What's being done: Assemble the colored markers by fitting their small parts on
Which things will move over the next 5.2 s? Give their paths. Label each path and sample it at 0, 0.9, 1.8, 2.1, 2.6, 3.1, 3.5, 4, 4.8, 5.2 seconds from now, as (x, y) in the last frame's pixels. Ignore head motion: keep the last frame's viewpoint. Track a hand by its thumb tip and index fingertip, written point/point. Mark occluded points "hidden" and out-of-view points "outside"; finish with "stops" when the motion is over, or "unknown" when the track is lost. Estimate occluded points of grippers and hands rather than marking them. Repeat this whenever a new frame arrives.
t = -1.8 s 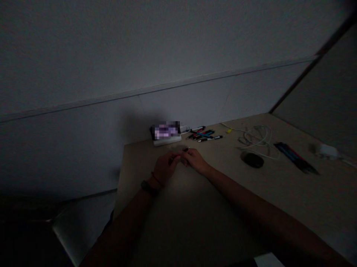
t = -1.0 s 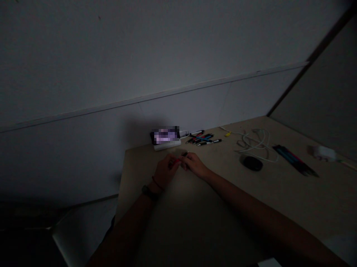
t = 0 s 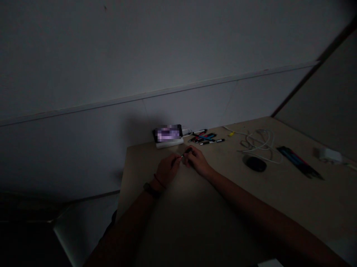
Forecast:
black marker cap: (187, 153) (187, 153) (196, 143) (195, 146) (192, 148) (190, 148) (187, 151) stops
right hand: (184, 155)/(186, 155) (185, 149)/(185, 154) (197, 140)/(194, 144) (191, 145)/(190, 142) (191, 147)/(189, 142) (191, 151)/(190, 147) (192, 145)/(191, 147) (181, 155)/(179, 154) (192, 149)/(186, 145) (192, 147)/(189, 146)

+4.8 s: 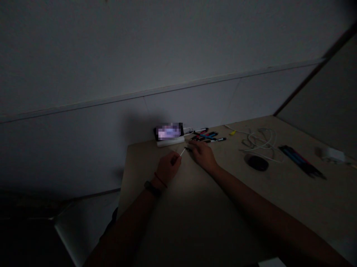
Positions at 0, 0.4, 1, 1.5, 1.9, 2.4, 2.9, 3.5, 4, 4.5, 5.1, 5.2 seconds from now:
red marker barrel: (176, 159) (176, 158) (176, 159) (175, 159) (175, 159) (176, 159) (175, 159) (174, 155) (176, 158) (177, 152) (182, 150) (182, 151)
thin white ink refill: (182, 153) (182, 152) (182, 152) (182, 151) (181, 152) (185, 151) (190, 149) (185, 154) hidden hidden (188, 161) (188, 161)
left hand: (180, 158)/(179, 162) (180, 158)/(179, 162) (180, 157)/(179, 161) (180, 158)/(179, 161) (180, 157)/(179, 161) (181, 158)/(181, 161) (180, 158)/(179, 162) (178, 154)/(178, 158) (171, 148)/(172, 151) (169, 147)/(168, 150) (179, 155)/(178, 155) (181, 157)/(178, 156)
right hand: (193, 147)/(187, 143) (194, 145)/(190, 145) (190, 147)/(189, 147) (189, 150)/(187, 150) (192, 145)/(188, 147) (182, 157)/(176, 155) (195, 142)/(191, 140) (183, 156)/(178, 154) (181, 155)/(180, 155) (181, 154)/(180, 153) (187, 147)/(187, 144) (187, 147)/(188, 142)

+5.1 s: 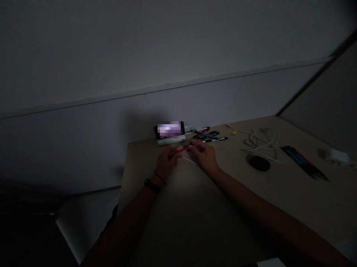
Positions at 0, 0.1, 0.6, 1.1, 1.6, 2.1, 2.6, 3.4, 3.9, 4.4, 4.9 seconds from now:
blue marker: (209, 136) (209, 136) (209, 136) (209, 136) (209, 136) (205, 137) (203, 139) (202, 139) (202, 139) (205, 135) (179, 157)
left hand: (180, 154)/(179, 154) (182, 155)/(179, 154) (180, 155)/(179, 154) (180, 159)/(183, 159) (179, 158)/(183, 157) (176, 158)/(179, 155) (169, 158)/(168, 149) (166, 159)/(168, 153) (167, 158)/(169, 156) (169, 158)/(170, 156) (175, 159)/(178, 156)
right hand: (188, 146)/(188, 143) (188, 146)/(189, 141) (192, 142)/(194, 141) (185, 153)/(186, 152) (184, 154)/(185, 153) (204, 141)/(201, 138) (203, 143)/(202, 139) (203, 144)/(203, 139) (204, 143)/(202, 138) (211, 136)/(210, 133) (185, 152)/(187, 153)

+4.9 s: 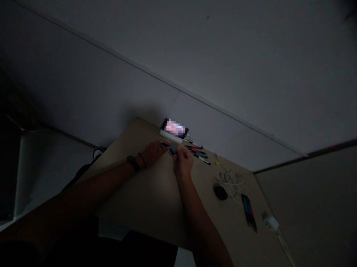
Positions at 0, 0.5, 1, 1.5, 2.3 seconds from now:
blue marker: (172, 149) (165, 145) (167, 152) stops
right hand: (179, 148)/(178, 151) (165, 152)/(164, 162) (174, 149)/(169, 162) stops

